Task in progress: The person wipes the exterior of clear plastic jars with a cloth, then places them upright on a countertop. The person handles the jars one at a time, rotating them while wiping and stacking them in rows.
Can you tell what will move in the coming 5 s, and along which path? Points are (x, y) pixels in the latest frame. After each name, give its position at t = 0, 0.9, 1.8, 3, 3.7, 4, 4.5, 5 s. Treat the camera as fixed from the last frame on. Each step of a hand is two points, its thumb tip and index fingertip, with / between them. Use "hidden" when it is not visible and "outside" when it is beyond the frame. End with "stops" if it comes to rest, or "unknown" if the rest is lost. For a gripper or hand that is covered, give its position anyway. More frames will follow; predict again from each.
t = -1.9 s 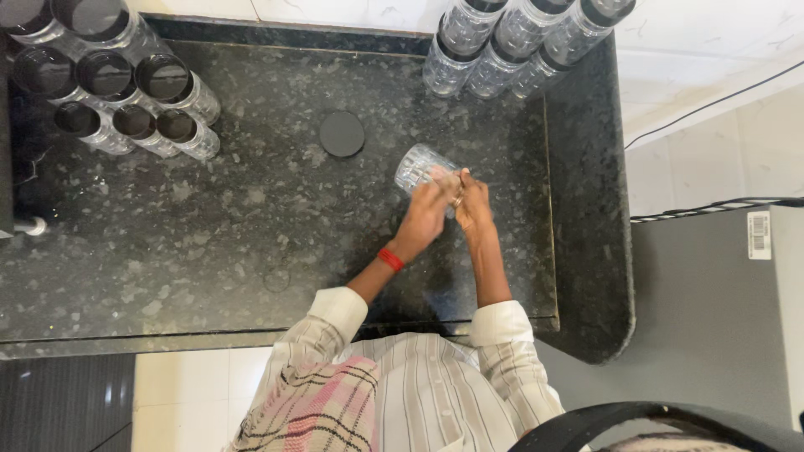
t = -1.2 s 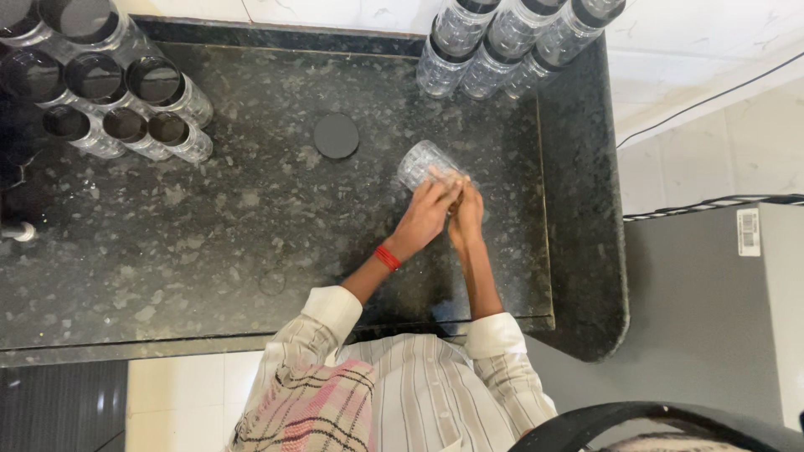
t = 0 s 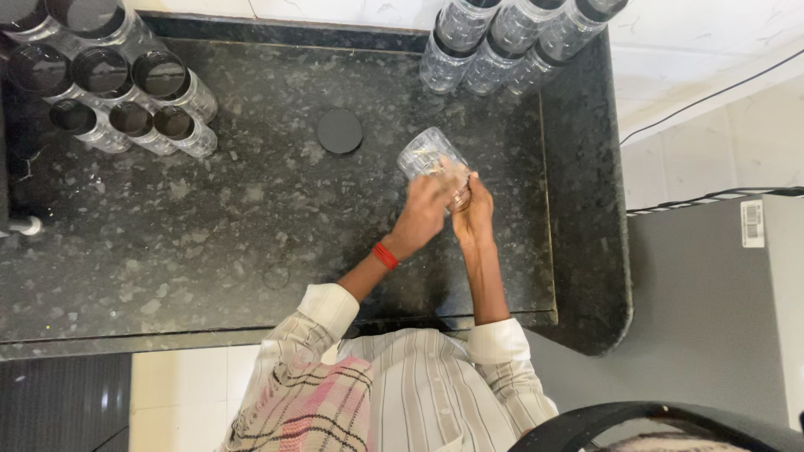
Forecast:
clear plastic jar: (435, 166) (440, 163) (437, 165) (442, 166) (445, 174) (438, 173) (445, 172) (447, 177)
small beige wiping cloth: (446, 173) (450, 181) (457, 179) (434, 168) (414, 156) (450, 185) (438, 169) (418, 159)
left hand: (439, 198)/(453, 178) (439, 198)/(459, 181) (441, 198)/(456, 177) (423, 190)/(441, 163) (412, 173)/(427, 150) (439, 198)/(454, 178) (429, 186)/(448, 165) (421, 178)/(434, 155)
right hand: (475, 173)/(453, 164) (441, 206)/(441, 182) (443, 217)/(438, 199) (444, 217)/(434, 201) (440, 218)/(436, 202) (452, 204)/(448, 189) (442, 216)/(439, 201) (439, 216)/(441, 191)

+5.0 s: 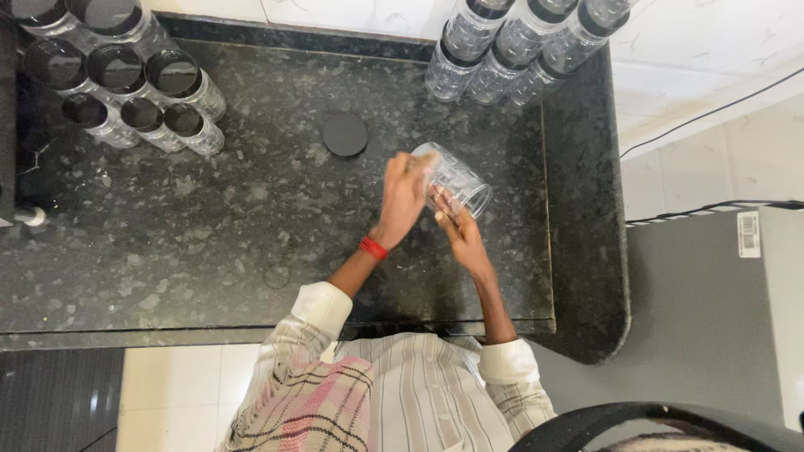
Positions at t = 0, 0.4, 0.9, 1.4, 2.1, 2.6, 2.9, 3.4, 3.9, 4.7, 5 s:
clear plastic jar: (451, 181) (447, 185) (451, 195) (445, 194) (439, 183) (429, 194) (446, 186) (431, 206) (427, 197) (431, 196) (435, 204)
small beige wiping cloth: (423, 162) (436, 175) (427, 170) (416, 165) (457, 203) (451, 196) (456, 203) (453, 186) (447, 177) (446, 210) (416, 182)
left hand: (426, 180)/(440, 158) (427, 193)/(444, 171) (427, 186)/(438, 168) (416, 186)/(430, 161) (450, 227)/(468, 203) (448, 218)/(461, 199) (444, 230)/(465, 208) (450, 195)/(462, 182) (441, 189)/(453, 178) (450, 236)/(454, 208) (415, 200)/(429, 178)
right hand: (442, 219)/(445, 195) (475, 199)/(457, 186) (486, 201)/(467, 187) (482, 196)/(462, 186) (483, 193)/(460, 187) (470, 200)/(450, 195) (492, 198)/(460, 188) (452, 230)/(445, 212) (447, 234)/(440, 222) (469, 201)/(459, 189) (468, 202)/(451, 194)

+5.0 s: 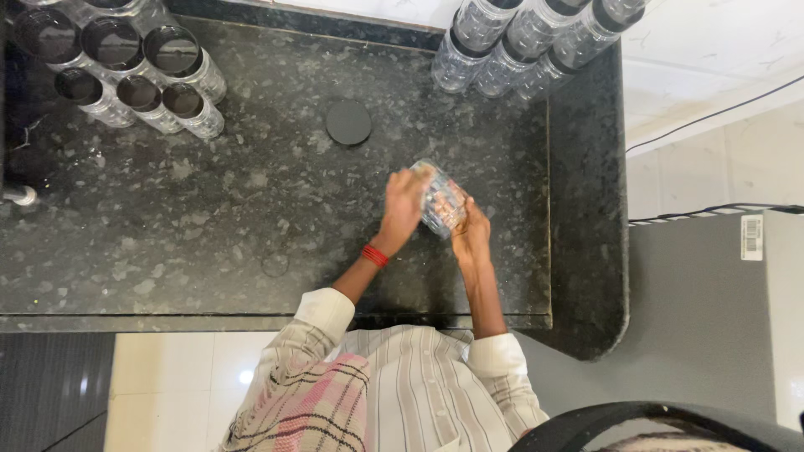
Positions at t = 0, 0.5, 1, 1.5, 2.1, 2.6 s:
clear plastic jar: (438, 198) (433, 185) (441, 179) (447, 185) (453, 176) (449, 171)
small beige wiping cloth: (421, 176) (440, 189) (423, 156) (426, 163) (441, 169) (461, 183)
left hand: (419, 194)/(435, 172) (429, 209)/(450, 187) (424, 177)/(427, 151) (417, 183)/(433, 160) (431, 190)/(445, 165) (445, 199)/(462, 181)
right hand: (472, 198)/(455, 189) (473, 186)/(457, 178) (454, 194)/(446, 187) (479, 191)/(464, 183) (468, 192)/(466, 177) (468, 199)/(475, 187)

